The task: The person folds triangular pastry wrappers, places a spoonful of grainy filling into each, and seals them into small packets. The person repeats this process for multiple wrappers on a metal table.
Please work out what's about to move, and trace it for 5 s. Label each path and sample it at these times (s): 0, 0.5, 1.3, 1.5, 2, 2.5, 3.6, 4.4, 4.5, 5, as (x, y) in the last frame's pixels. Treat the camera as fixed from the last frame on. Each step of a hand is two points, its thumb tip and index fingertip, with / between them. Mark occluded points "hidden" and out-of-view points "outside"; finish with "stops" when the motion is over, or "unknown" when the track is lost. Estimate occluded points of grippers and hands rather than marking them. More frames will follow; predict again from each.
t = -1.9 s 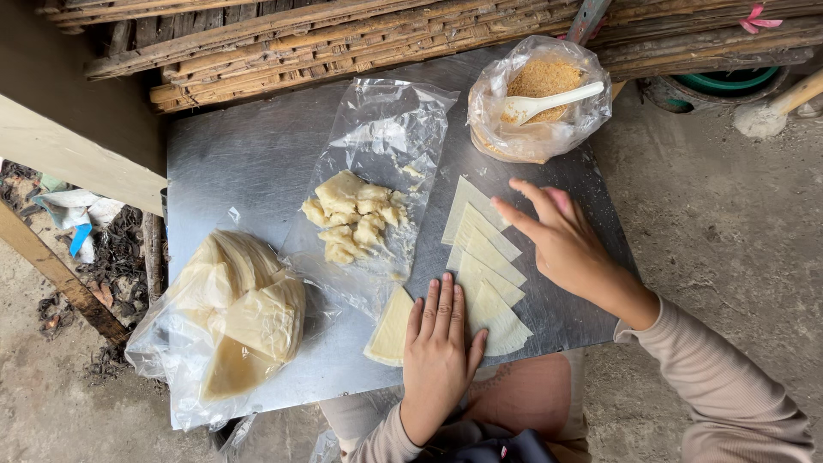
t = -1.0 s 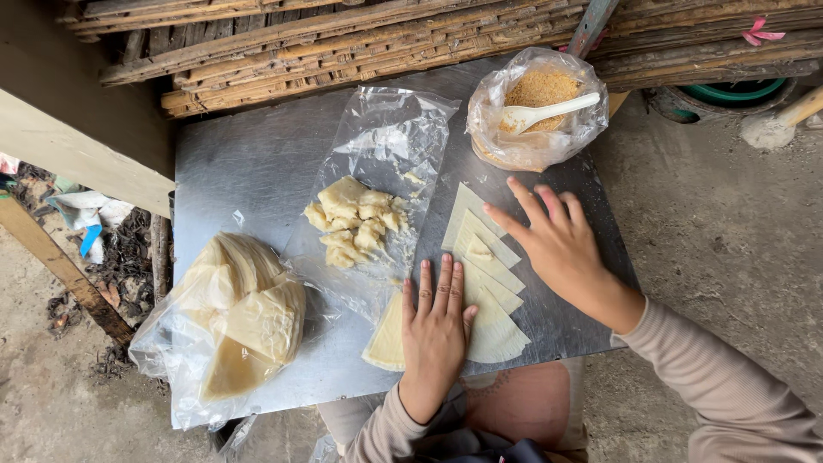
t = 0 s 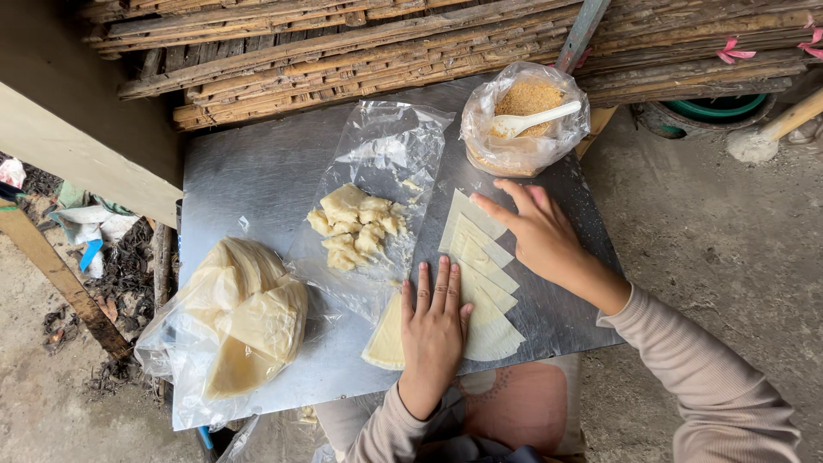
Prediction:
triangular pastry wrapper: (486, 266) (486, 266) (486, 266) (486, 266) (486, 266) (486, 266) (470, 257) (533, 303) (541, 299) (541, 299)
left hand: (470, 302)/(452, 263) (471, 303)/(453, 264) (470, 290)/(452, 262) (465, 266)/(449, 246) (443, 267)/(447, 238) (443, 271)/(447, 238) (453, 340)/(456, 304) (454, 338)/(457, 316) (457, 337)/(460, 313) (536, 358)/(523, 315)
right hand: (526, 232)/(477, 200) (501, 226)/(462, 198) (498, 221)/(451, 199) (498, 218)/(453, 194) (500, 207)/(454, 187) (522, 205)/(489, 171) (523, 246)/(466, 221) (588, 298)/(538, 271) (578, 292)/(528, 265) (588, 295)/(532, 263)

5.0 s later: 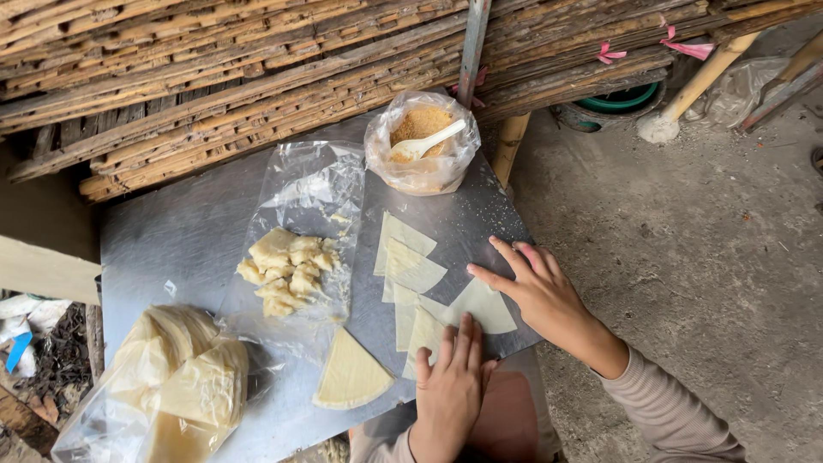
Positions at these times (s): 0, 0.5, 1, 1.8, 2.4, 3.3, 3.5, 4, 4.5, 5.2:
white plastic spoon: (426, 143) (426, 143) (426, 143) (425, 115) (434, 112) (473, 199) (471, 291) (462, 338) (464, 335) (485, 294)
left hand: (494, 357)/(473, 317) (488, 355)/(473, 318) (405, 398)/(402, 384) (417, 369)/(412, 363) (396, 361)/(390, 350) (405, 370)/(402, 360) (410, 373)/(406, 358) (416, 378)/(411, 365) (418, 371)/(414, 363) (432, 376)/(426, 357)
right hand: (531, 286)/(472, 266) (548, 280)/(493, 261) (555, 282)/(521, 254) (450, 109)/(452, 100) (456, 99)/(447, 93) (532, 182)/(520, 184) (516, 274)/(503, 278) (509, 345)/(500, 342) (510, 340)/(500, 338) (535, 293)/(524, 289)

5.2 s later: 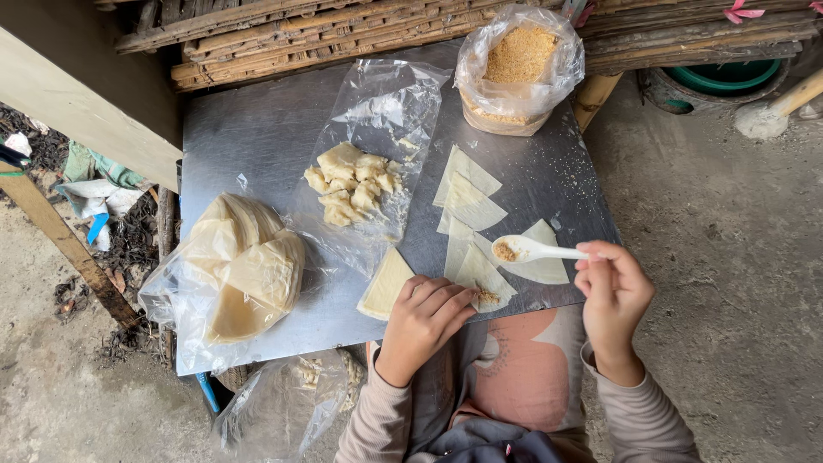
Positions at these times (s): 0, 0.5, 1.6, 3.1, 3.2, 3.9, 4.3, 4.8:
white plastic spoon: (536, 251) (559, 60) (529, 61) stops
triangular pastry wrapper: (485, 283) (489, 280) (484, 279) (477, 265) (478, 264) stops
left hand: (473, 310)/(472, 291) (460, 309)/(474, 291) (470, 311)/(477, 289) (475, 275)/(471, 266) (473, 275)/(473, 264) (471, 277)/(477, 264) (477, 271)/(474, 256) (468, 265)/(470, 253)
right hand: (593, 255)/(583, 249) (631, 51)/(613, 43) (506, 301)/(512, 292) (487, 273)/(492, 265) (486, 271)/(493, 264) (488, 270)/(490, 261) (487, 266)/(491, 257) (489, 259)/(488, 247)

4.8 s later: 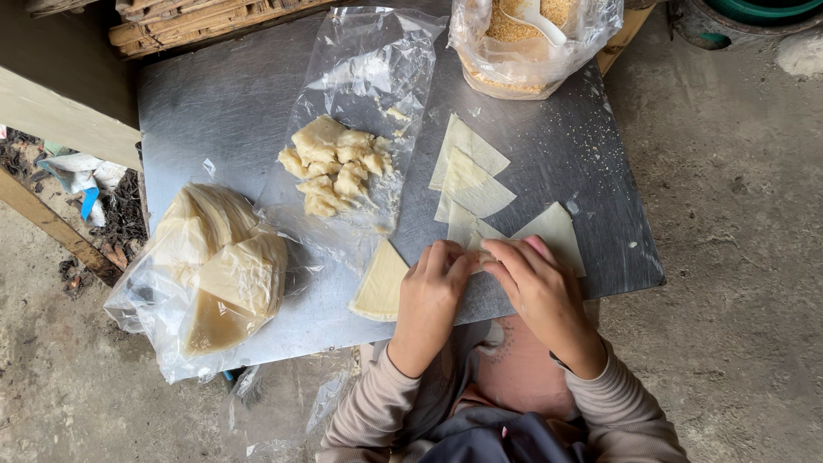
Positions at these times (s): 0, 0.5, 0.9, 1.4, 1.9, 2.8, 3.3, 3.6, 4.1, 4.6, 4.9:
triangular pastry wrapper: (478, 256) (478, 250) (476, 246) (477, 242) (474, 237) (474, 237) (464, 234) (363, 307) (262, 390) hidden hidden
left hand: (466, 270)/(468, 257) (473, 264)/(470, 253) (477, 259)/(473, 245) (471, 255)/(471, 239) (470, 252)/(468, 232) (460, 243)/(452, 222) (454, 246)/(446, 233) (361, 321)/(354, 308) (293, 388)/(271, 378) (306, 393)/(302, 392) (459, 306)/(459, 278)
right hand: (489, 265)/(488, 252) (488, 265)/(488, 246) (494, 261)/(487, 243) (492, 255)/(485, 234) (484, 246)/(482, 222) (487, 256)/(499, 223) (485, 259)/(500, 228) (502, 255)/(504, 232) (535, 264)/(531, 252) (593, 184)/(587, 177) (565, 53)/(582, 11)

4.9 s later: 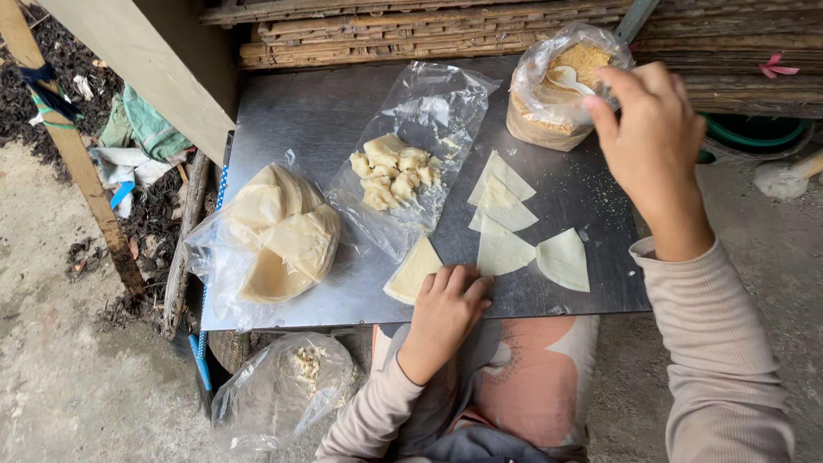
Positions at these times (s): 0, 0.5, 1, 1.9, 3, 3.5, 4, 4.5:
white plastic spoon: (570, 82) (587, 76) (564, 78) (525, 265) (608, 116) (576, 87) stops
triangular pastry wrapper: (500, 250) (500, 250) (500, 250) (500, 250) (497, 277) (498, 275) (497, 274) (491, 275)
left hand: (484, 300)/(488, 273) (494, 277)/(488, 267) (493, 276)/(490, 270) (477, 298)/(478, 291) (478, 303)/(488, 282) (481, 304)/(486, 290) stops
right hand: (592, 106)/(605, 81) (609, 84)/(614, 79) (582, 75)/(583, 75) (578, 279)/(574, 270) (669, 139)/(668, 141) (601, 125)/(627, 68) (518, 295)/(524, 287) (505, 305)/(508, 280)

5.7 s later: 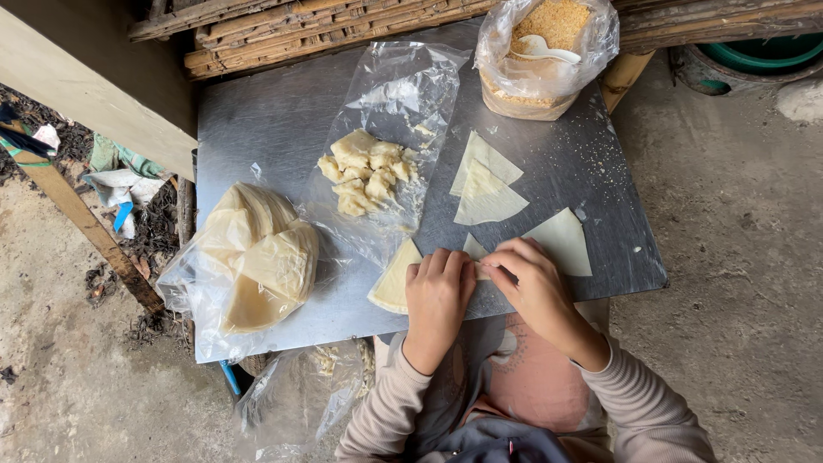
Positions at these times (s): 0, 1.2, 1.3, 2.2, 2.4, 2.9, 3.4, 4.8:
left hand: (472, 265)/(467, 258) (476, 270)/(472, 254) (478, 272)/(473, 254) (471, 273)/(470, 262) (470, 272)/(471, 262) (467, 303)/(456, 277) (383, 314)/(360, 281) (470, 261)/(469, 252)
right hand: (488, 268)/(489, 260) (489, 266)/(489, 257) (485, 265)/(487, 256) (530, 262)/(483, 243) (531, 268)/(505, 246) (487, 267)/(488, 255) (484, 270)/(486, 258) (484, 261)/(484, 251)

